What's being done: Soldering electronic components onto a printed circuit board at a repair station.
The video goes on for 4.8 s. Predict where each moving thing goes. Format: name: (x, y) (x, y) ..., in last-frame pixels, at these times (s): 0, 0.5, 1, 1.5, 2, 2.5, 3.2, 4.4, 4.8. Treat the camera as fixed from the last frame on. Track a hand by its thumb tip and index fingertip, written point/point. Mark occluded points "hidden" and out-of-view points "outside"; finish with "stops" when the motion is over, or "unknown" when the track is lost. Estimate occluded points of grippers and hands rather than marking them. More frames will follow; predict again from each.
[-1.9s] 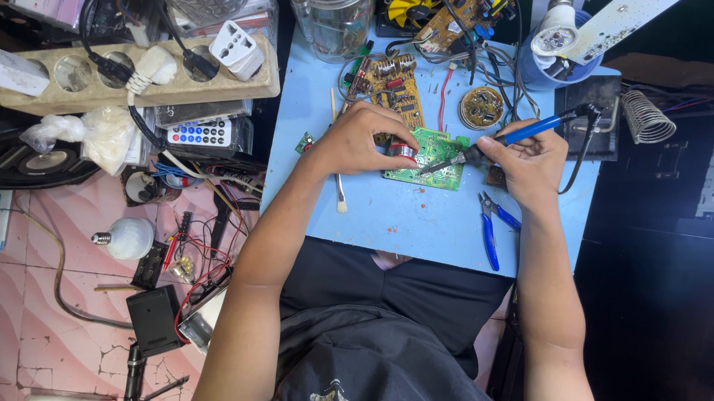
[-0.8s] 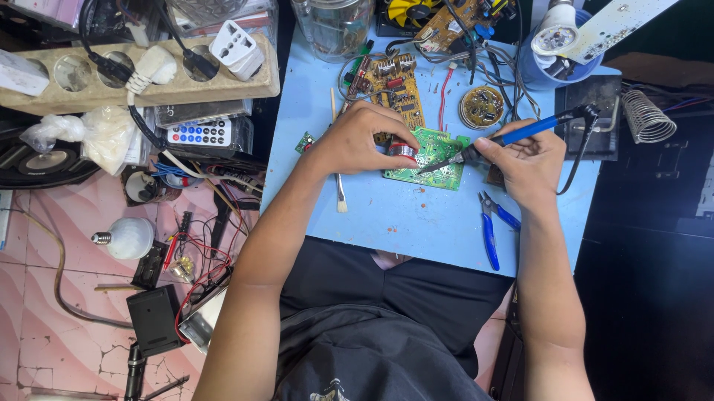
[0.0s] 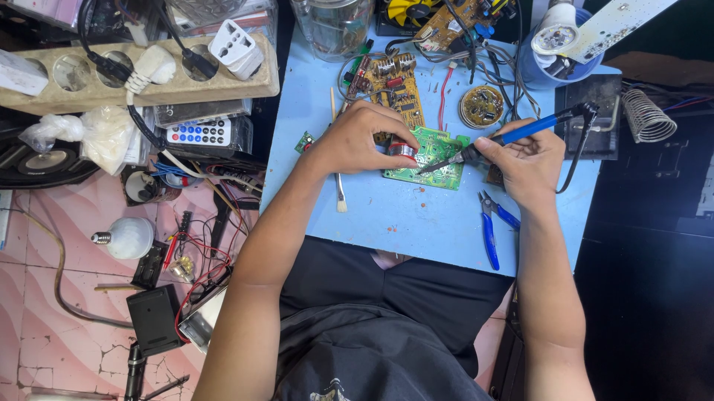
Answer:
right hand: (483, 140)/(501, 136) (484, 138)/(501, 138) (480, 139)/(499, 138) (482, 137)/(499, 137) (482, 136)/(499, 136) (479, 134)/(497, 137) (494, 127)/(509, 133) stops

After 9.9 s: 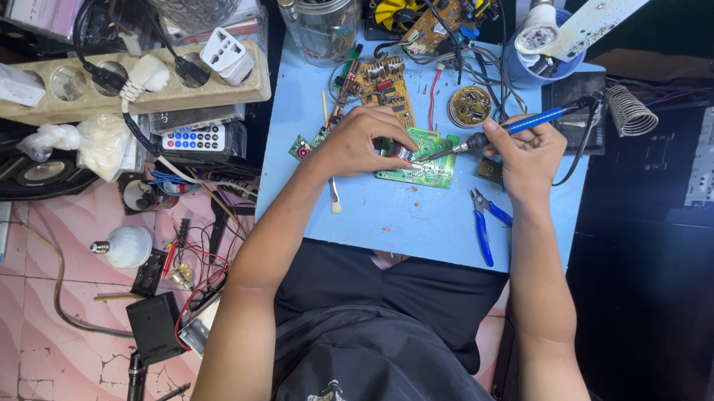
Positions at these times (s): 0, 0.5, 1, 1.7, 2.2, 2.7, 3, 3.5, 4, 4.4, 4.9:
right hand: (486, 120)/(499, 128) (488, 121)/(499, 127) (483, 122)/(497, 129) (473, 127)/(488, 133) stops

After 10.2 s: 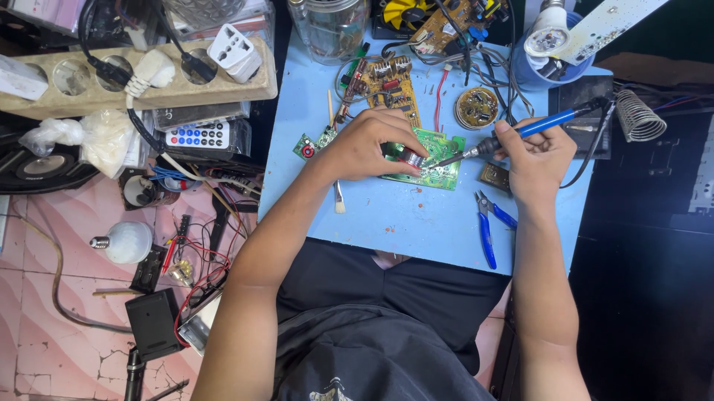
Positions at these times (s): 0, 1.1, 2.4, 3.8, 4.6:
red solder wire spool: (411, 158) (415, 120) (399, 114) (397, 74) (381, 101)
left hand: (423, 174)/(426, 157) (413, 130)/(406, 123) (395, 115)/(388, 109) (379, 95)/(388, 67) (373, 96)/(383, 79)

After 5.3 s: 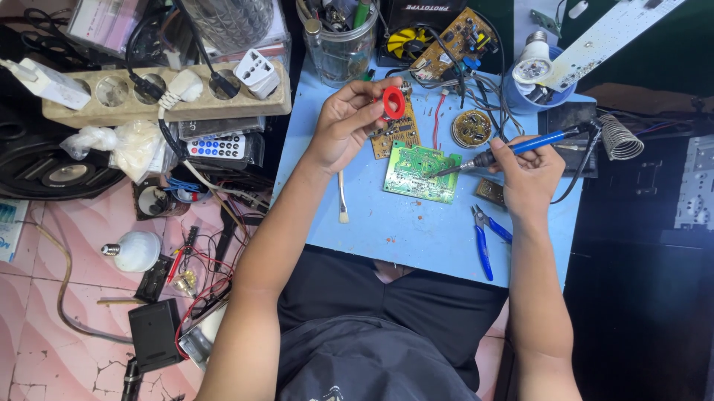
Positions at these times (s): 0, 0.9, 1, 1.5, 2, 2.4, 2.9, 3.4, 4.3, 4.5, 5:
red solder wire spool: (392, 104) (390, 121) (392, 124) (387, 132) (388, 133) (383, 139) (406, 136) (404, 126) stops
left hand: (381, 107)/(383, 90) (380, 119)/(379, 113) (384, 121)/(383, 116) (391, 122)/(389, 117) (398, 128)/(392, 123) (400, 130)/(394, 125) (414, 157)/(405, 128) (411, 135)/(409, 118) (408, 129)/(405, 123) (409, 131)/(407, 123) (407, 127)/(411, 123)

